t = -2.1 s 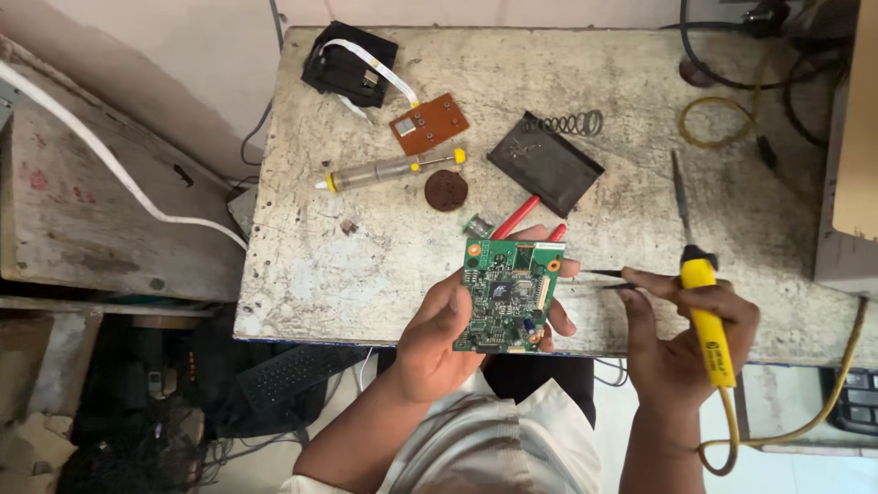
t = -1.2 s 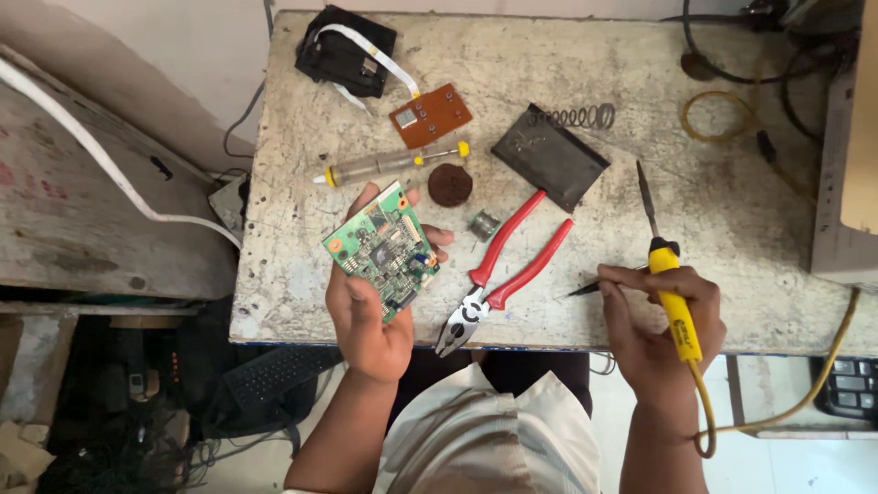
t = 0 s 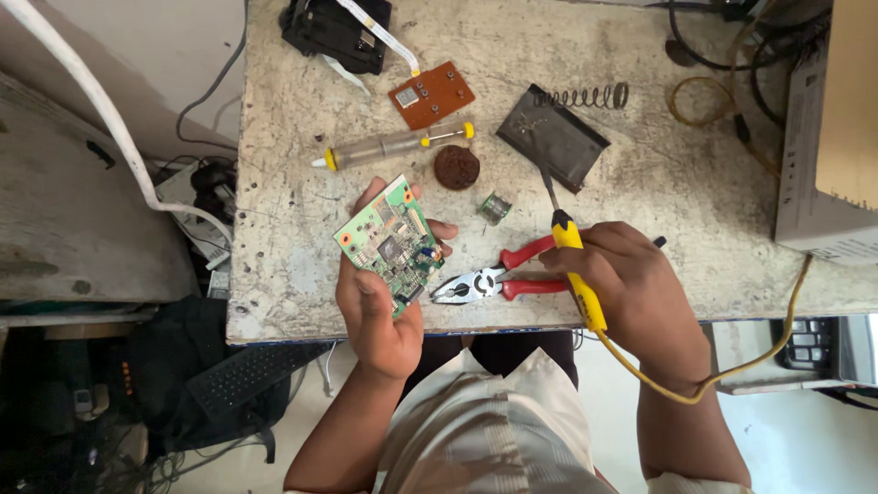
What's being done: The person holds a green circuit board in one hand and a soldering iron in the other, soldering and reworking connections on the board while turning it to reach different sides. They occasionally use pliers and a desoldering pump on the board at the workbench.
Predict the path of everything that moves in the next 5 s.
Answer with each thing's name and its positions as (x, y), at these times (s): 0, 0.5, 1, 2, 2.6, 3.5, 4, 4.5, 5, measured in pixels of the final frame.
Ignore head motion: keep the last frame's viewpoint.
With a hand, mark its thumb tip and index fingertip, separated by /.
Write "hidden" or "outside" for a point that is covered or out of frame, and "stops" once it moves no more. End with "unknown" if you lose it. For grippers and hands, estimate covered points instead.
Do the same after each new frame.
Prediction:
green circuit board: (390, 247) (401, 249) (404, 249) (393, 255) (391, 254) (538, 282) (514, 266) (508, 268) (549, 303)
yellow soldering iron: (565, 232) (556, 231) (551, 234) (536, 244) (528, 240) (643, 202) (655, 228) (667, 244) (704, 271)
red-handled pliers: (513, 273) (512, 275) (511, 273) (521, 278) (521, 285) (585, 294) stops
short piece of solder wire: hidden hidden hidden hidden hidden hidden hidden (569, 282) (585, 316)
left hand: (359, 278)/(377, 189) (371, 280)/(389, 193) (374, 276)/(393, 191) (364, 289)/(376, 194) (359, 286)/(374, 195) (592, 316)/(548, 222) (574, 279)/(533, 210) (573, 288)/(524, 208) (543, 337)/(554, 234)
right hand: (559, 280)/(554, 253) (558, 286)/(547, 259) (554, 289)/(539, 263) (559, 307)/(537, 274) (556, 297)/(538, 274) (586, 269)/(638, 253) (578, 274)/(640, 274) (575, 292)/(664, 280) (589, 325)/(708, 323)

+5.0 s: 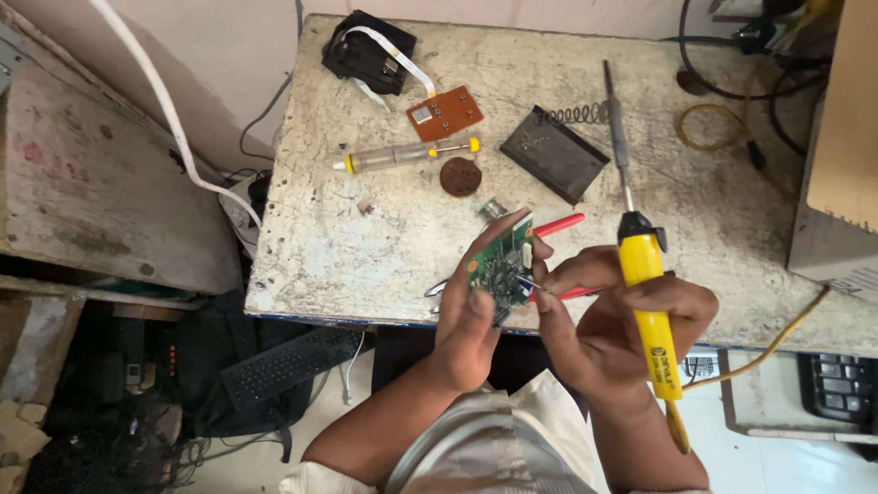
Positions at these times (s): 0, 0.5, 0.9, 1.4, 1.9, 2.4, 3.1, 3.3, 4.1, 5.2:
green circuit board: (499, 272) (502, 273) (503, 269) (505, 271) (508, 274) (509, 273) (419, 239) (427, 239) (515, 193) (533, 204)
yellow soldering iron: (638, 244) (621, 229) (619, 222) (620, 223) (627, 225) (628, 226) (717, 243) (647, 236) (771, 300) (711, 283)
short piece of solder wire: (531, 284) (515, 268) (516, 261) (517, 262) (520, 263) (523, 272) hidden hidden hidden hidden
left hand: (482, 293)/(515, 216) (464, 291)/(519, 223) (467, 286)/(522, 223) (467, 288)/(520, 222) (470, 290)/(525, 225) (470, 289)/(528, 226) (380, 261)/(432, 205) (386, 259)/(445, 206) (455, 185)/(540, 170) (484, 197)/(559, 185)
right hand: (539, 296)/(636, 290) (524, 294)/(619, 268) (523, 287)/(617, 260) (525, 289)/(621, 260) (529, 289)/(627, 262) (538, 296)/(632, 277) (632, 268)/(694, 274) (601, 271)/(632, 268) (805, 351)/(793, 296) (759, 317)/(739, 283)

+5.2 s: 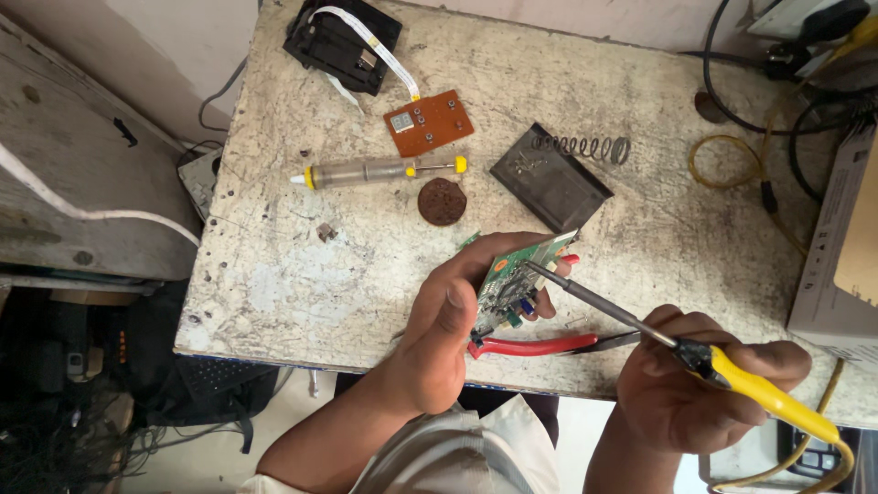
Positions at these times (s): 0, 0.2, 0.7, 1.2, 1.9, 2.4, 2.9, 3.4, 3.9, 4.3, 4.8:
green circuit board: (517, 284) (517, 286) (532, 282) (540, 287) (516, 288) stops
yellow soldering iron: (708, 361) (709, 361) (729, 361) (734, 358) (754, 383) (706, 385) (699, 384) (696, 387) (707, 402) (691, 394) (689, 393)
left hand: (455, 289)/(551, 248) (456, 291)/(551, 247) (480, 307)/(553, 256) (499, 309)/(557, 258) (454, 263)/(548, 251) (457, 265)/(549, 256) (458, 269)/(548, 269) (461, 271)/(548, 272) (456, 267)/(551, 258) (458, 269)/(547, 269) (466, 278)/(533, 244)
right hand: (758, 414)/(738, 365) (757, 413)/(738, 366) (760, 399)/(751, 363) (772, 398)/(757, 360) (780, 434)/(778, 396) (737, 446)/(758, 404) (720, 442)/(750, 401) (717, 437)/(741, 403) (718, 460)/(750, 417) (703, 450)/(738, 409) (701, 450)/(738, 407)

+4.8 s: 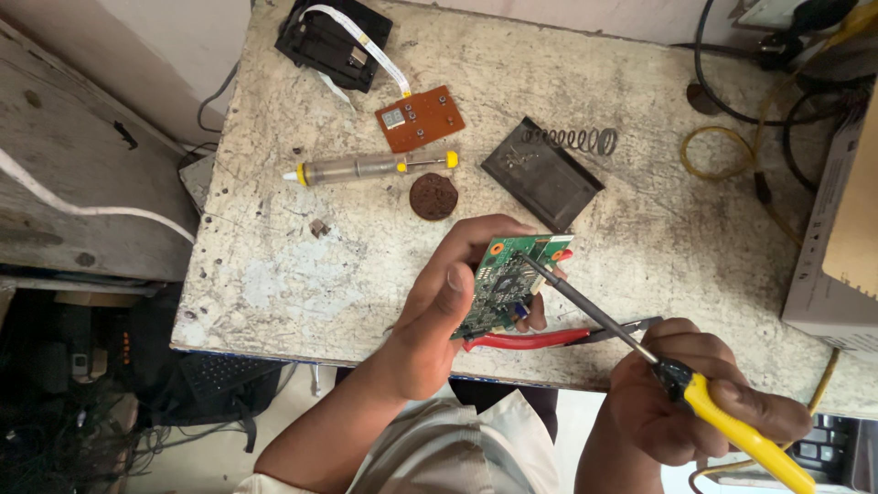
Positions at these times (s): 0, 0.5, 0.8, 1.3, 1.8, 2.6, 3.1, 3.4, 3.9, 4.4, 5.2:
green circuit board: (509, 285) (509, 287) (510, 287) (543, 289) (558, 297) (549, 294) (544, 293) (523, 279) (510, 280) (516, 283) (520, 283)
yellow soldering iron: (686, 384) (683, 383) (730, 387) (764, 356) (774, 358) (766, 356) (763, 356) (758, 380) (706, 387) stops
left hand: (455, 269)/(525, 235) (457, 275)/(517, 240) (452, 275)/(502, 245) (572, 383)/(546, 281) (586, 391)/(570, 311) (580, 385)/(564, 312) (575, 383)/(562, 314) (511, 351)/(519, 279) (452, 302)/(492, 257) (459, 303)/(500, 256) (467, 311)/(501, 275)
right hand: (697, 440)/(736, 397) (692, 440)/(729, 394) (753, 450)/(761, 403) (790, 401)/(756, 370) (822, 406)/(768, 369) (816, 407)/(761, 370) (807, 408)/(762, 368) (808, 438)/(776, 386) (741, 447)/(745, 391) (730, 440)/(740, 385) (735, 444)/(747, 392)

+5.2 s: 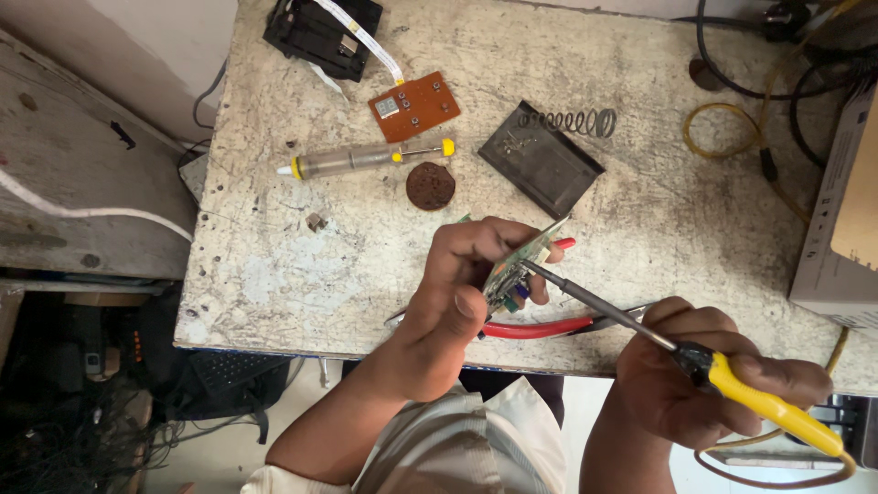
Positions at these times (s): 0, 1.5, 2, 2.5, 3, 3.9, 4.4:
yellow soldering iron: (707, 365) (699, 370) (693, 368) (691, 370) stops
left hand: (465, 300)/(501, 263) (444, 277)/(495, 241) (447, 276)/(494, 247) (446, 275)/(497, 246) (448, 273)/(492, 252) stops
right hand: (742, 425)/(753, 373) (731, 434)/(744, 382) (721, 429)/(739, 379) (721, 433)/(741, 381) stops

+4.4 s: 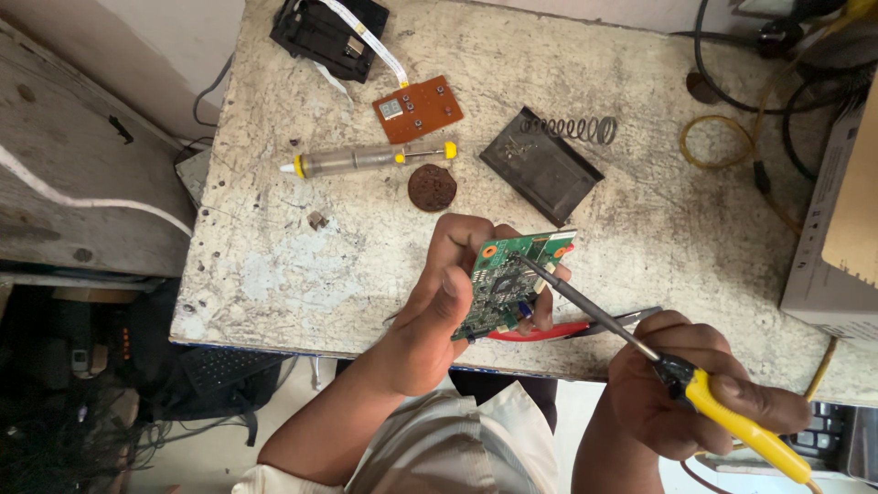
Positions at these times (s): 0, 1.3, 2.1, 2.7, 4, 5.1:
green circuit board: (509, 283) (517, 279) (520, 278) (451, 246) (433, 246) (451, 250)
yellow soldering iron: (686, 381) (712, 377) (701, 374) (680, 294) outside outside
left hand: (449, 276)/(495, 257) (455, 280)/(502, 259) (463, 291)/(503, 277) (403, 273)/(437, 221) (392, 279)/(396, 233) (421, 286)/(416, 215)
right hand: (713, 435)/(731, 392) (748, 437)/(754, 385) (738, 435)/(748, 386) (722, 332)/(714, 308) outside outside

